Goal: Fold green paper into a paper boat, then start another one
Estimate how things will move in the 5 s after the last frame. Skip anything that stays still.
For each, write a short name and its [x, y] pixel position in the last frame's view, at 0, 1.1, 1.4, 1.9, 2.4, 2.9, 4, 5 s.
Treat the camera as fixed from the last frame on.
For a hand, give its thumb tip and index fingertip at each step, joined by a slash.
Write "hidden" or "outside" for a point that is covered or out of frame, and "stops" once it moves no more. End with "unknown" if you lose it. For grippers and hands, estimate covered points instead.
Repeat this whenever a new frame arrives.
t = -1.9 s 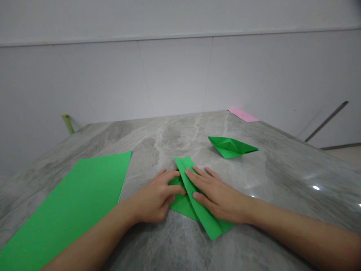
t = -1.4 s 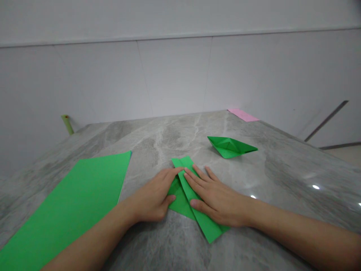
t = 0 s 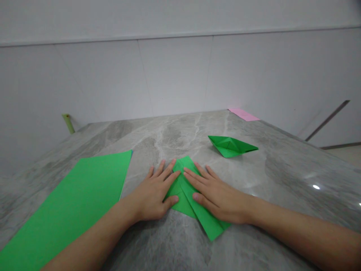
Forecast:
partly folded green paper sheet: [189, 196] [189, 195] [189, 192] [184, 195] [184, 196] [184, 196] [183, 192] [178, 195]
left hand: [177, 198]/[180, 172] [177, 200]/[176, 173] [176, 205]/[184, 166] [175, 189]/[180, 172] [174, 185]/[177, 184] [171, 182]/[180, 186] [173, 199]/[180, 186] [156, 202]/[165, 182]
right hand: [193, 196]/[183, 174] [193, 225]/[183, 178] [212, 202]/[187, 173] [204, 186]/[195, 189] [194, 186]/[193, 188] [192, 188]/[190, 188] [191, 204]/[186, 193] [199, 212]/[180, 195]

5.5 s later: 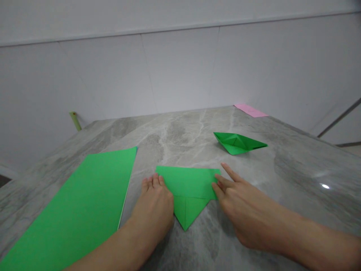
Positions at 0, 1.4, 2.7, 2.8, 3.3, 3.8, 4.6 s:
partly folded green paper sheet: [187, 192] [192, 192] [191, 190] [187, 193] [191, 183] [190, 169] [190, 170]
left hand: [158, 197]/[162, 180] [187, 190]/[191, 192] [184, 175]/[177, 157] [184, 179]/[175, 157] [190, 204]/[195, 176] [178, 181]/[184, 183] [174, 175]/[170, 182]
right hand: [228, 213]/[219, 208] [200, 216]/[195, 215] [216, 168]/[223, 137] [215, 173]/[203, 161] [211, 181]/[204, 178] [207, 181]/[199, 179] [209, 171]/[209, 176]

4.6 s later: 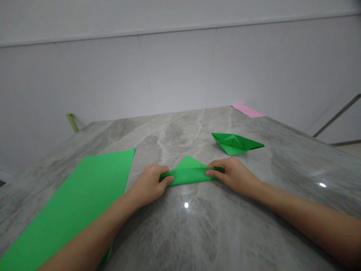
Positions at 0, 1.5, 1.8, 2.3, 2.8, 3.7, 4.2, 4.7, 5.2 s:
left hand: [172, 177]/[167, 184] [169, 182]/[157, 185] [168, 183]/[157, 185] [165, 182]/[159, 179] [166, 182]/[168, 186] [169, 184]/[179, 188] [169, 184]/[173, 191] [169, 184]/[185, 189] [174, 196]/[191, 189]

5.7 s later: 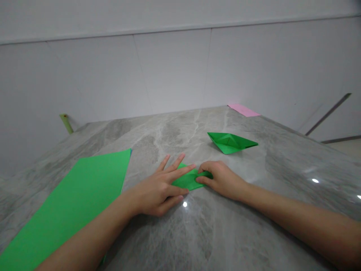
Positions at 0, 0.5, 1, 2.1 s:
left hand: [181, 197]/[191, 196] [182, 198]/[195, 206] [188, 204]/[204, 198] [187, 204]/[207, 193]
right hand: [198, 178]/[199, 180] [200, 178]/[204, 182] [203, 178]/[209, 182] [209, 184]/[208, 155]

